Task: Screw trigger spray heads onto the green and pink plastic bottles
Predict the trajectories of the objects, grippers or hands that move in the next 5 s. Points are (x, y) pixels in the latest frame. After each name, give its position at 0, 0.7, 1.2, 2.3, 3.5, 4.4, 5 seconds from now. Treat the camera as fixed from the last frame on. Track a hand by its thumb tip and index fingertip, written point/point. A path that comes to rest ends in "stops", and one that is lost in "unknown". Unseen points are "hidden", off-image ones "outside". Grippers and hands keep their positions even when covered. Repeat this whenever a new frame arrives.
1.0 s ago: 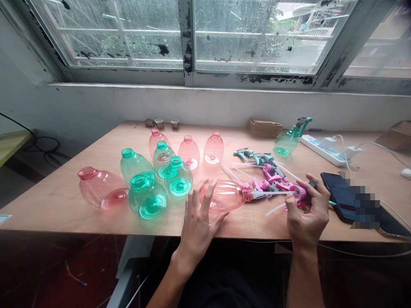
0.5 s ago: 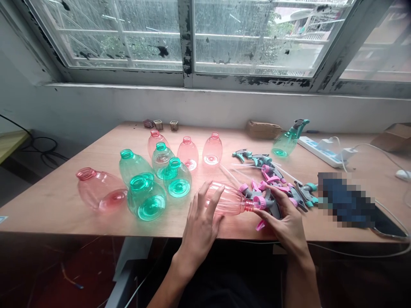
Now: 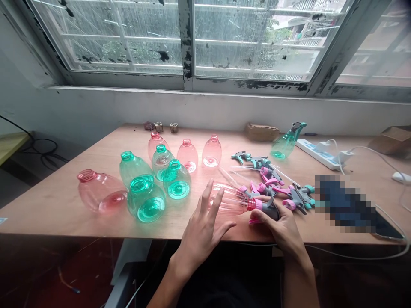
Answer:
left hand: (233, 222)/(223, 187) (223, 212)/(210, 185) (220, 208)/(206, 187) (220, 207)/(215, 183) (222, 209)/(211, 183) stops

